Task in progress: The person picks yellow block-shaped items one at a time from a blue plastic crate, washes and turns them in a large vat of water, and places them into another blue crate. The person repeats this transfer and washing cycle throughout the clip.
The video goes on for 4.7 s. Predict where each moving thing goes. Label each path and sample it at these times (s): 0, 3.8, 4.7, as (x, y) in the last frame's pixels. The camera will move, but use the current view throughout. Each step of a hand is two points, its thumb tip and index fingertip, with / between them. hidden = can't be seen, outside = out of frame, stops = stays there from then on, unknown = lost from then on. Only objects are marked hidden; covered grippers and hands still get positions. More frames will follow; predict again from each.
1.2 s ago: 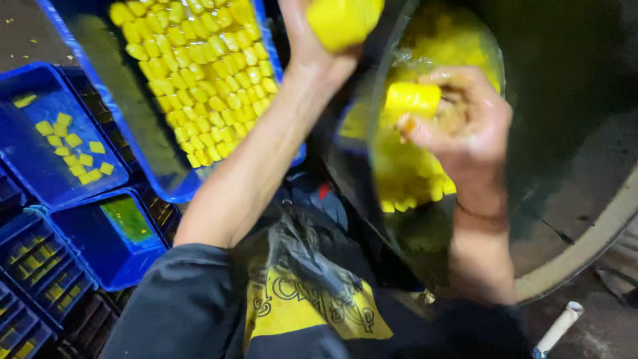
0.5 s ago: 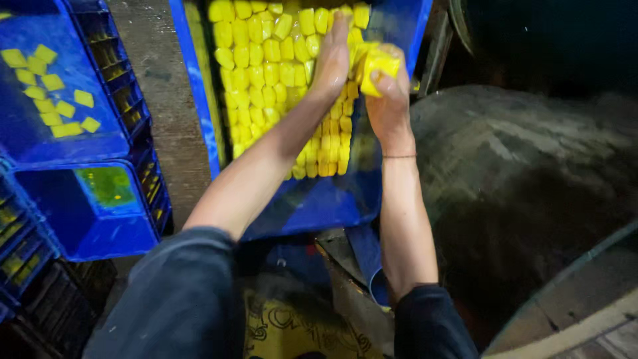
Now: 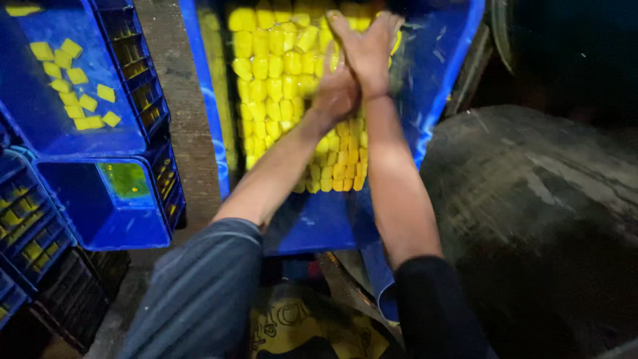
right hand: (331, 6)/outside outside/(578, 343) (315, 186)/(332, 163)

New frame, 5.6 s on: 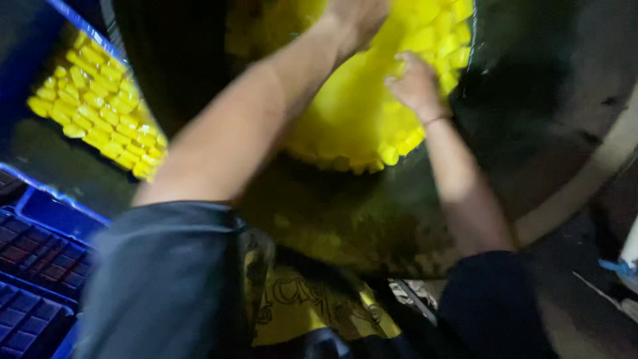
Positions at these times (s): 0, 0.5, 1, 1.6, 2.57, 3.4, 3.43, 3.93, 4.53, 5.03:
stack of yellow tofu blocks: hidden hidden (354, 9) (378, 8) (145, 58) (183, 170) (186, 167) hidden hidden hidden
right hand: (384, 75)/(396, 49) (377, 67)/(377, 58) unknown

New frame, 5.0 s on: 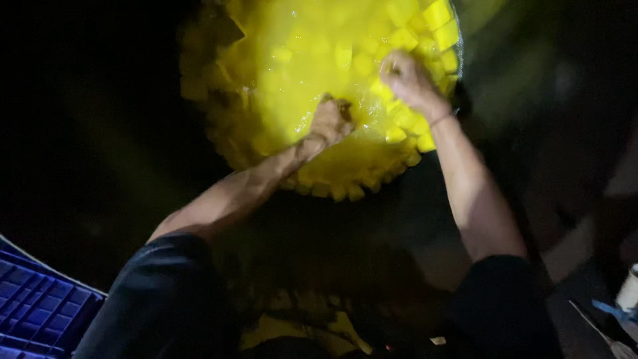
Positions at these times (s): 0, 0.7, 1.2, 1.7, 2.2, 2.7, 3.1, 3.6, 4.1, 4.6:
stack of yellow tofu blocks: hidden (332, 55) (354, 46) (237, 96) (78, 165) (135, 216) (148, 197) hidden hidden hidden
yellow tofu block: hidden hidden hidden hidden (140, 284) (119, 241) hidden hidden hidden hidden
left hand: (353, 123)/(345, 109) (323, 41)/(332, 35) (337, 30)/(351, 17) unknown
right hand: (377, 78)/(380, 75) (388, 14)/(386, 6) (346, 56)/(357, 25) (340, 123)/(349, 95) (150, 303)/(131, 264) (115, 257)/(110, 220) (145, 194)/(144, 175) (134, 241)/(127, 211) (357, 118)/(368, 90) (358, 108)/(355, 90)

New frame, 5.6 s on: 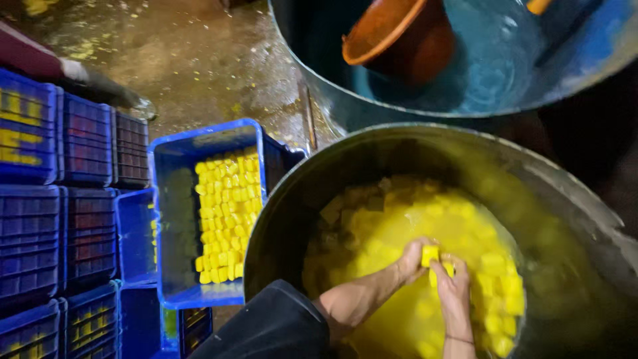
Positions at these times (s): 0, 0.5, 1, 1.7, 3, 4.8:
stack of yellow tofu blocks: (431, 256) (448, 235) (366, 252) (245, 278) hidden hidden
yellow tofu block: hidden hidden (403, 287) (217, 292) hidden hidden
left hand: (438, 235)/(444, 239) (442, 213)/(461, 219) (333, 187)/(356, 185) (242, 255)/(276, 248) (433, 310)/(439, 304) (422, 262)/(429, 257)
right hand: (433, 261)/(440, 256) (441, 290)/(448, 289) (405, 298)/(402, 274) (211, 302)/(217, 269) (419, 346)/(435, 330) (418, 277)/(435, 271)

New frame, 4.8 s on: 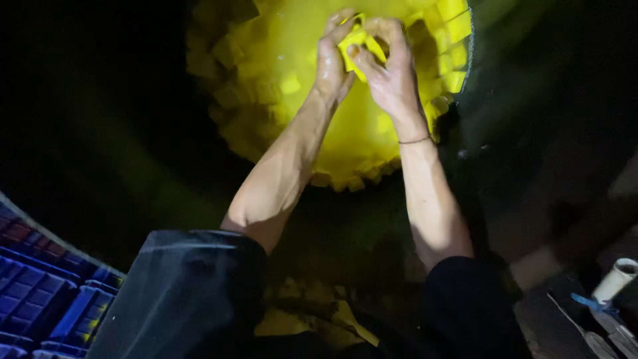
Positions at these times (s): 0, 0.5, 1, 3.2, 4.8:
stack of yellow tofu blocks: (360, 50) (255, 69) (78, 100) hidden hidden
right hand: (347, 47)/(365, 23) (293, 57)/(302, 39) (186, 222)/(172, 177) (371, 108)/(376, 94) (338, 34)/(354, 11)

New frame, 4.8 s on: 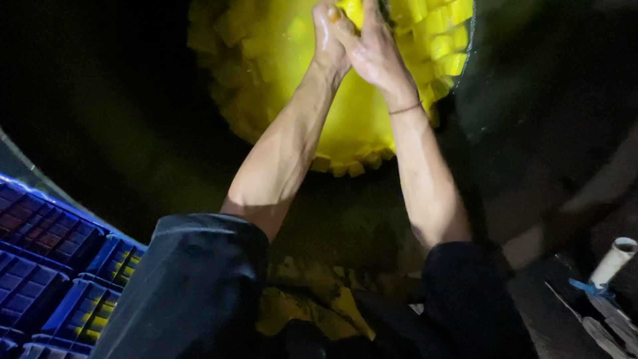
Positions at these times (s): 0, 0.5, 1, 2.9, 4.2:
right hand: (351, 11)/outside (307, 103)/(314, 87) (277, 162)/(272, 114) (365, 105)/(381, 86) outside

